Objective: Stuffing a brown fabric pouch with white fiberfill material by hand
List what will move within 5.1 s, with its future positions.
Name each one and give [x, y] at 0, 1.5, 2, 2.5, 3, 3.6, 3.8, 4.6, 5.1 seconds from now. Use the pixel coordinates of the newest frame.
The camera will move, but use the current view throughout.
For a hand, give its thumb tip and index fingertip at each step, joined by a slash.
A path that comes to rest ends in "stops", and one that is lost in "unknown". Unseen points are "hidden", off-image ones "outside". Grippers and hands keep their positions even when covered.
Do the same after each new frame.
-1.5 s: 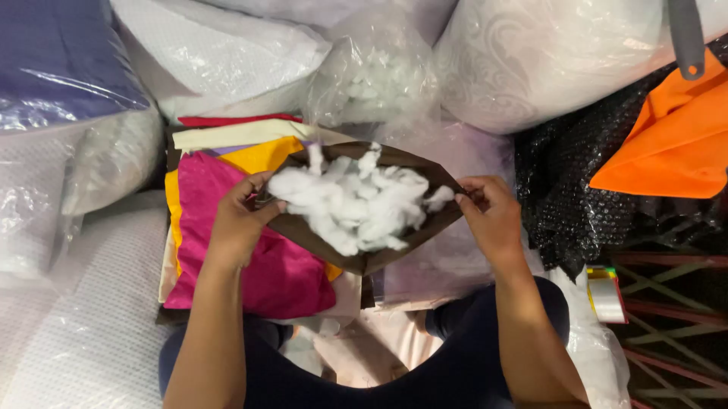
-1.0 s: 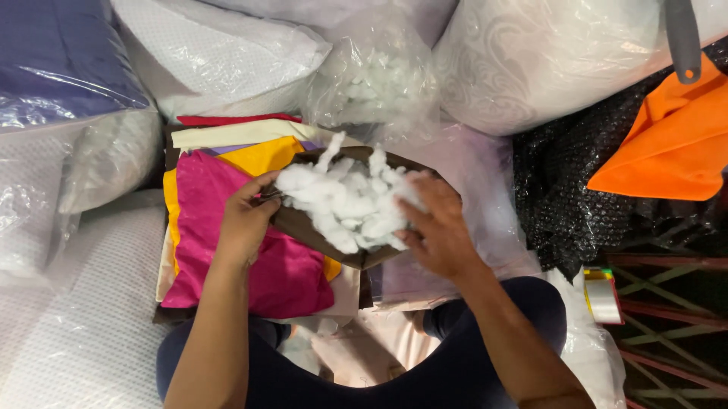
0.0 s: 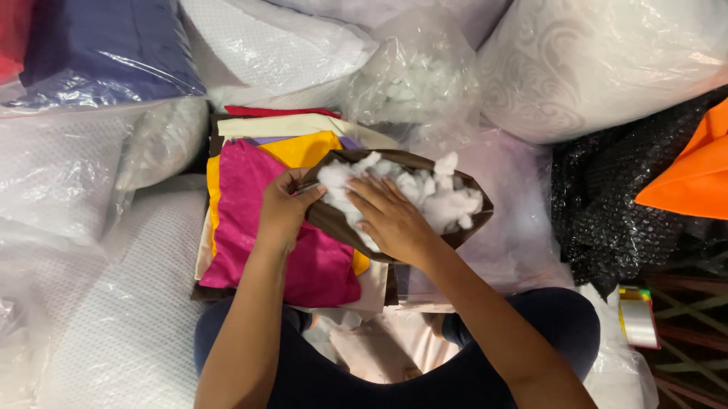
brown fabric pouch: [392, 206] [394, 205] [389, 207] [391, 198] [377, 208] [382, 200] [391, 199] [397, 204] [403, 205]
left hand: [329, 190]/[316, 175] [320, 171]/[305, 163] [330, 189]/[322, 172] [314, 185]/[309, 170] [309, 183]/[301, 173] [303, 176]/[294, 167] [312, 174]/[305, 165] [317, 170]/[323, 180] [327, 181]/[329, 169]
right hand: [355, 220]/[345, 193] [397, 228]/[402, 190] [450, 199]/[458, 184] [480, 196]/[479, 196] [455, 202]/[447, 207] [459, 211]/[465, 187] [475, 194]/[477, 189] [477, 204]/[488, 193] [484, 200]/[492, 188]

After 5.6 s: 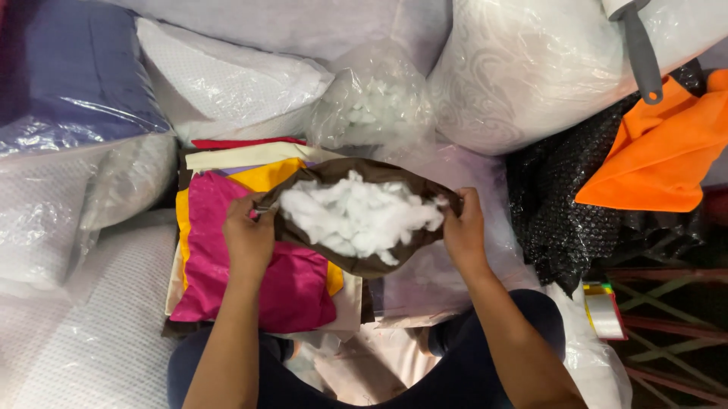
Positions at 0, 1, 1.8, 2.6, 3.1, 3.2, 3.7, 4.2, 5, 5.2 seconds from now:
left hand: [274, 209]/[266, 193] [270, 215]/[267, 188] [283, 202]/[285, 200] [281, 184]/[287, 191] [293, 193]/[280, 184] [320, 216]/[278, 179] [317, 213]/[300, 189] [303, 197]/[302, 194] [398, 275]/[412, 234] [397, 271]/[416, 231]
right hand: [444, 198]/[451, 196] [452, 199]/[451, 190] [451, 196]/[448, 194] [442, 189]/[435, 196] [455, 181]/[447, 178] [413, 213]/[435, 176] [369, 255]/[368, 209] [330, 262]/[328, 233] [446, 198]/[436, 202] [448, 198]/[435, 201]

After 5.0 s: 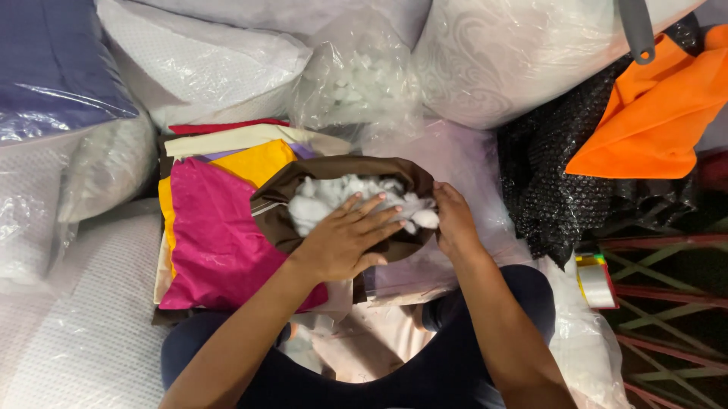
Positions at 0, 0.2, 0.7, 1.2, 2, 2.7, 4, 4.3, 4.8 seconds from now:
brown fabric pouch: [345, 210] [345, 210] [345, 210] [358, 212] [350, 211] [352, 211] [326, 203] [321, 199] [339, 204]
left hand: [390, 265]/[402, 221] [389, 261]/[406, 219] [404, 260]/[414, 219] [315, 213]/[282, 164] [288, 192]/[287, 196] [277, 185]/[281, 188] [277, 197]/[284, 164] [279, 192]/[281, 162] [284, 189]/[284, 157]
right hand: [437, 181]/[427, 187] [439, 182]/[426, 185] [438, 176]/[424, 183] [449, 171]/[435, 182] [321, 261]/[308, 226] [420, 200]/[425, 201] [322, 108]/[321, 93] [323, 104]/[327, 89] [356, 86]/[356, 72]

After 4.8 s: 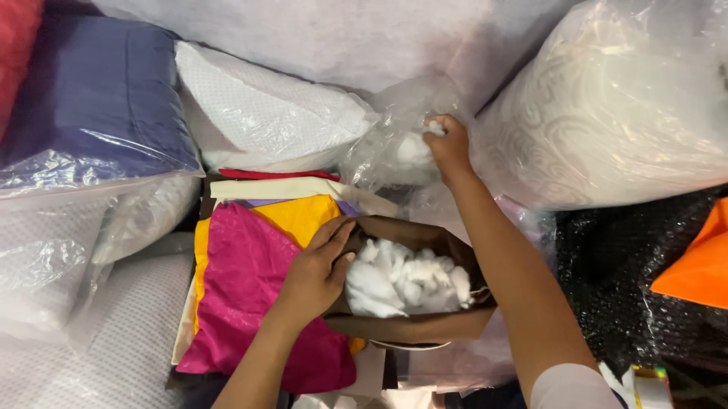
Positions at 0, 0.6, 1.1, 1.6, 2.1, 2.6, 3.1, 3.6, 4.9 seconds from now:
brown fabric pouch: [409, 281] [415, 276] [414, 296] [420, 302] [420, 298] [417, 293] [413, 292] [409, 287] [416, 292]
large clump of white fiberfill: [419, 144] [496, 205] [428, 271] [416, 288] hidden hidden hidden hidden hidden
left hand: [352, 254]/[357, 220] [362, 258]/[357, 218] [383, 272]/[392, 269] [402, 303]/[413, 268] [387, 305]/[395, 290] [364, 283]/[350, 263] [367, 280]/[350, 254] [356, 274]/[340, 250] [335, 263]/[313, 242]
right hand: [425, 135]/[426, 121] [527, 201]/[544, 174] [457, 264]/[465, 243] [431, 298]/[422, 290] [467, 299]/[455, 272] [404, 329]/[397, 285] [401, 313]/[382, 299] [481, 278]/[512, 255] [446, 328]/[455, 305]

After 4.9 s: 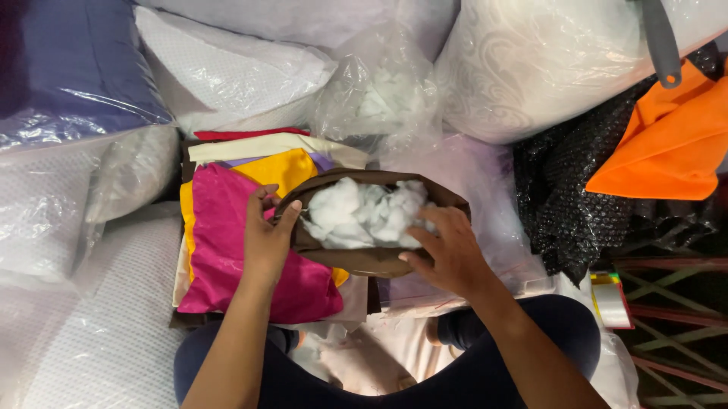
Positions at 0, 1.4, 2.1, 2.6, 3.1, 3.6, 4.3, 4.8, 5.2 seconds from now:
brown fabric pouch: [373, 222] [358, 214] [352, 211] [352, 204] [359, 216] [360, 212] [368, 219] stops
small tuft of white fiberfill: hidden hidden [369, 103] [390, 172] hidden hidden hidden hidden hidden
left hand: [296, 202]/[275, 188] [268, 206]/[267, 191] [283, 205]/[288, 193] [300, 207]/[282, 173] [311, 220]/[278, 210] [301, 216]/[295, 205] [310, 204]/[313, 197] [296, 198]/[301, 194] [287, 195]/[294, 192]
right hand: [403, 252]/[407, 228] [382, 113]/[372, 108] [363, 106]/[363, 105] [395, 174]/[383, 168] [380, 236]/[365, 227] [376, 244]/[367, 242] [340, 242]/[325, 215] [373, 221]/[361, 202] [437, 206]/[462, 183]

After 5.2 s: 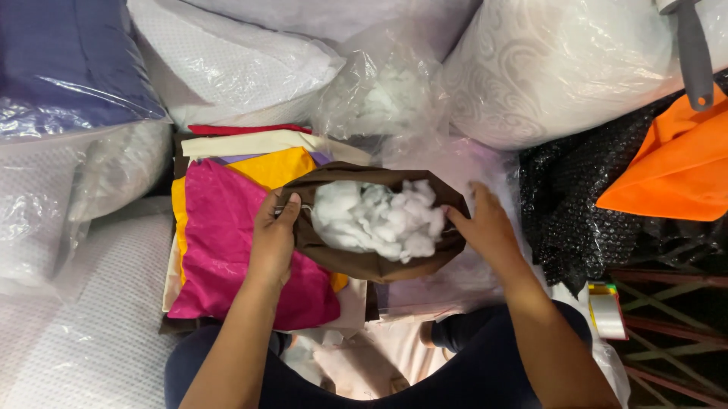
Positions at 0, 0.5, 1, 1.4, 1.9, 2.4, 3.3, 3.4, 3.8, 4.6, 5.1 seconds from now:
brown fabric pouch: [375, 220] [378, 219] [384, 219] [392, 216] [386, 216] [389, 224] [388, 210] [387, 227] [387, 208] [380, 204] [382, 212]
left hand: [292, 195]/[299, 192] [390, 242]/[404, 219] [413, 239]/[425, 223] [340, 215]/[303, 162] [308, 193]/[305, 193] [288, 177]/[305, 190] [275, 172]/[289, 179] [308, 184]/[319, 195] [279, 175]/[291, 182] [288, 178]/[283, 173] [283, 189]/[291, 198]
right hand: [445, 209]/[471, 187] [467, 192]/[460, 207] [459, 194]/[456, 193] [474, 187]/[470, 195] [484, 185]/[477, 189] [474, 184]/[469, 192] [487, 184]/[487, 179] [454, 199]/[453, 197] [483, 179]/[482, 176] [475, 178]/[476, 175] [486, 185]/[484, 175]

